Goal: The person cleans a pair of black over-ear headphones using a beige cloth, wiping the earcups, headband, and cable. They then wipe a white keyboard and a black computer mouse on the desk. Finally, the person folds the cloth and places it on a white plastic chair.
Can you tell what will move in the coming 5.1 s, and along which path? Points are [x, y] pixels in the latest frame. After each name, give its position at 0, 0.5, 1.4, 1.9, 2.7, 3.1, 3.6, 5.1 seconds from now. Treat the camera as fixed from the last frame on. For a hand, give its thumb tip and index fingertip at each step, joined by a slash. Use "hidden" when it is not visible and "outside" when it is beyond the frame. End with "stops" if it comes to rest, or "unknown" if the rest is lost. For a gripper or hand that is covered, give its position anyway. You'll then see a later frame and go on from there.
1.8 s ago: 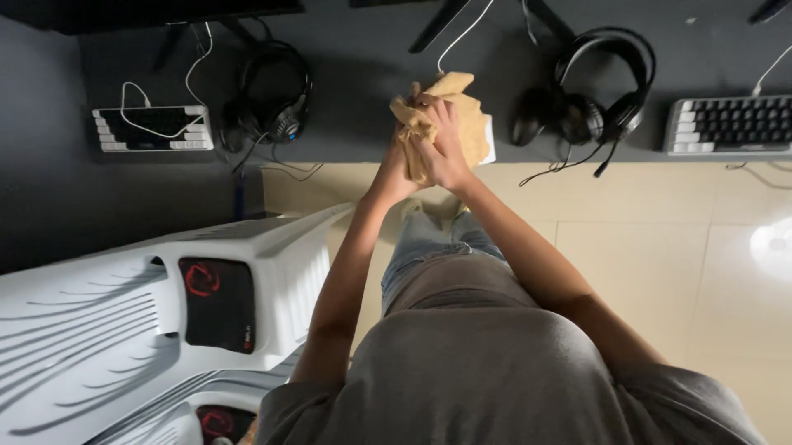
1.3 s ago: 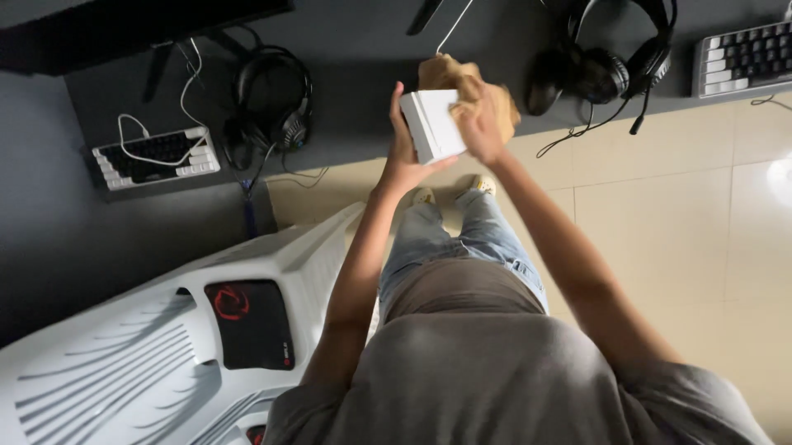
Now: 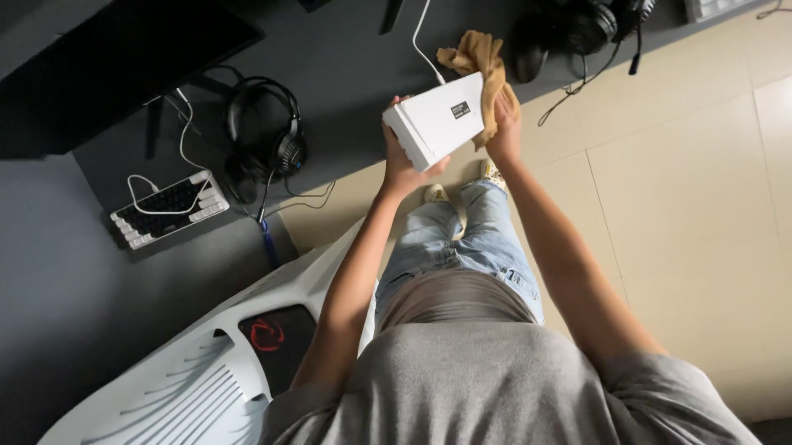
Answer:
beige cloth: [485, 74] [489, 157] [617, 100] [611, 89] [600, 13] [610, 3] [621, 6] [593, 99]
white keyboard with black keys: [438, 120] [469, 93] [442, 103] stops
black computer mouse: [530, 52] [530, 52] [530, 52] [530, 52] [553, 87] [572, 55] hidden [540, 162]
left hand: [450, 157]/[394, 101] [482, 135]/[463, 43] [500, 113]/[497, 44] [550, 66]/[524, 27] [601, 92]/[557, 58] [597, 60]/[578, 47] [596, 43]/[564, 21] [554, 112]/[555, 107]
right hand: [474, 118]/[486, 87] [511, 149]/[514, 113] [650, 111]/[623, 75] [649, 76]/[616, 65] [582, 43]/outside outside [606, 28]/outside [589, 161]/[590, 159]

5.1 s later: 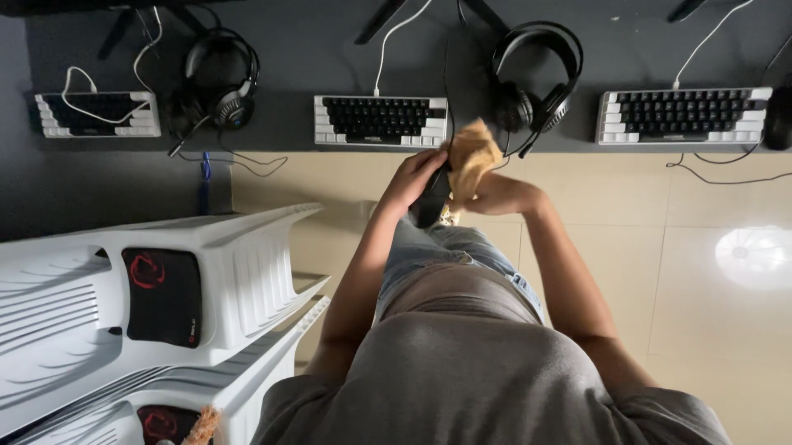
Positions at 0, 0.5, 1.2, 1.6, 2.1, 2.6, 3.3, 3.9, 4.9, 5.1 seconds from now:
beige cloth: [471, 158] [455, 149] [443, 110] [443, 93] [445, 50] [462, 108] [511, 149] [488, 161] [516, 73] [477, 32]
black computer mouse: [431, 198] [433, 198] [425, 146] [414, 141] [413, 155] [444, 170] [468, 139] [473, 119] [460, 109] [460, 109]
left hand: [441, 156]/[448, 154] [451, 162]/[454, 166] [418, 119]/[428, 113] [386, 107]/[403, 115] [387, 120]/[402, 127] [418, 138]/[429, 142] [472, 108]/[458, 95] [470, 96]/[465, 72] [458, 26]/[461, 31] [451, 45]/[452, 43]
right hand: [452, 207]/[457, 208] [474, 152]/[468, 136] [445, 77]/[433, 83] [447, 37]/[441, 48] outside/[445, 0] [461, 79]/[465, 93] [526, 163]/[521, 131] [497, 175]/[488, 145] [525, 61]/[534, 32] [476, 34]/[469, 27]

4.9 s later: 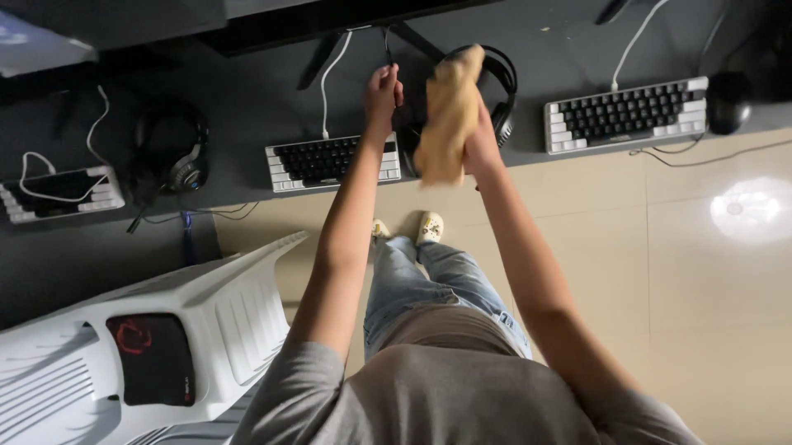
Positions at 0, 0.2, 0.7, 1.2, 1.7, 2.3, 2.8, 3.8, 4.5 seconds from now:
beige cloth: [448, 117] [410, 75] [377, 56] [393, 73] [401, 160] [416, 252] [436, 312] [437, 324] [425, 317]
left hand: [394, 66]/[399, 68] [392, 84]/[392, 82] [397, 89]/[397, 86] [388, 113]/[393, 111] [392, 144]/[400, 140] [406, 213]/[412, 213] [403, 232]/[412, 233] [380, 218]/[398, 221] [419, 272]/[420, 275]
right hand: [453, 107]/[458, 76] [409, 77]/[401, 71] [368, 13]/[367, 24] [393, 55]/[389, 58] [406, 163]/[408, 158] [418, 262]/[416, 257] [435, 316]/[437, 308] [442, 322]/[442, 305] [422, 318]/[421, 306]

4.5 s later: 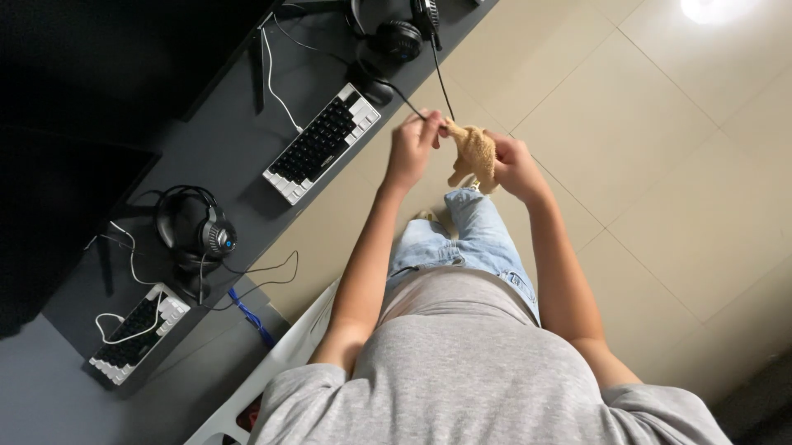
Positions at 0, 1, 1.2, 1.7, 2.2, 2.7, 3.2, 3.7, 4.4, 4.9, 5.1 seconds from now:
beige cloth: [474, 156] [470, 117] [483, 111] [464, 106] [464, 76] [441, 50] [483, 24] outside outside outside outside
black over-ear headphones: [394, 22] [394, 22] [394, 22] [394, 22] [394, 22] [394, 22] [407, 54] [431, 57] [447, 52] [400, 25] [405, 11]
left hand: [437, 112]/[444, 129] [439, 86]/[439, 112] [439, 105]/[433, 128] [444, 124]/[437, 106] [473, 102]/[459, 109] [480, 123]/[473, 123] [413, 18]/[410, 12] outside outside outside outside
right hand: [472, 156]/[465, 151] [485, 112]/[472, 106] [496, 93]/[476, 81] [467, 94]/[454, 96] [466, 59]/[453, 64] [442, 25]/[430, 33] [482, 18]/[467, 22] outside outside outside outside

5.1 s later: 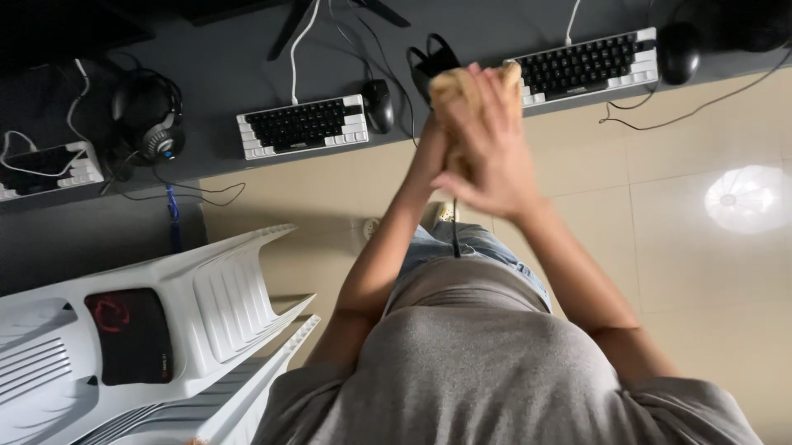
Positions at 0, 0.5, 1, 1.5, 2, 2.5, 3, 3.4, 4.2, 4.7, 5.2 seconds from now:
beige cloth: [468, 96] [472, 101] [508, 103] [474, 110] [433, 153] [415, 147] [431, 183] [370, 223] [351, 158] [309, 220] [402, 191]
black over-ear headphones: [439, 74] [452, 64] [464, 165] [438, 115] [383, 94] [401, 110] [414, 156] [406, 164] [430, 169] [403, 131] [403, 150]
left hand: [453, 99]/[472, 87] [440, 104]/[471, 105] [489, 187]/[476, 147] [425, 143]/[430, 130] [308, 117]/[337, 110] [324, 141]/[321, 119] [332, 210]/[341, 189] [342, 206]/[330, 174] [338, 234]/[328, 200] [298, 176]/[302, 155] [325, 167]/[342, 150]
right hand: [444, 168]/[451, 103] [454, 152]/[454, 115] [507, 46]/[480, 56] [499, 88]/[455, 93] [423, 153]/[434, 95] [436, 130]/[427, 108] [413, 161]/[386, 161] [355, 180]/[339, 178] [340, 148]/[362, 160] [296, 244]/[309, 180] [395, 183]/[408, 163]

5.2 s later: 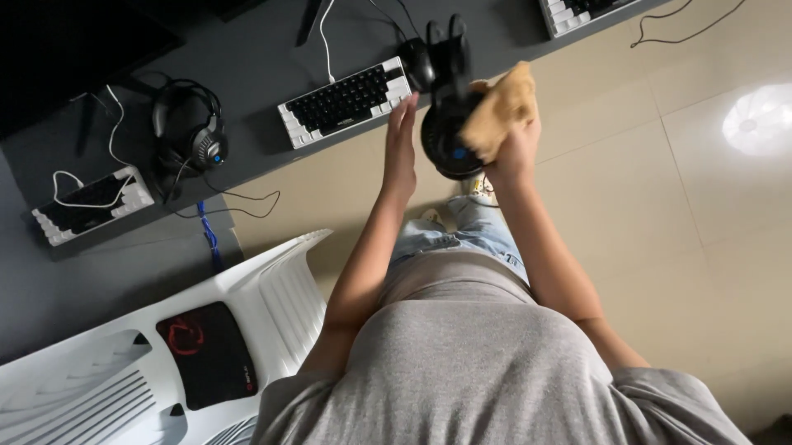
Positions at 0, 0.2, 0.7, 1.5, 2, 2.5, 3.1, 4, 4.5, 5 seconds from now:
beige cloth: [501, 111] [519, 110] [560, 102] [436, 148] [440, 120] [443, 127] [512, 112] [493, 90] [534, 61] [565, 29]
black over-ear headphones: [453, 105] [467, 111] [442, 104] [473, 107] [474, 104] [486, 97] [442, 98] [481, 123] [518, 104] [560, 57]
left hand: [408, 110]/[415, 95] [419, 122]/[454, 127] [395, 109]/[405, 112] [421, 127]/[416, 113] [428, 124]/[411, 102] [424, 102]/[421, 87] [425, 113]/[415, 109] [480, 134]/[472, 103] [531, 100]/[513, 86] [573, 65]/[556, 52]
right hand: [494, 102]/[502, 79] [524, 94]/[498, 87] [598, 74]/[552, 92] [434, 120]/[439, 120] [426, 116]/[435, 106] [449, 136]/[454, 108] [522, 108]/[550, 92] [482, 132]/[480, 109] [531, 93]/[529, 72] [567, 50]/[565, 34]

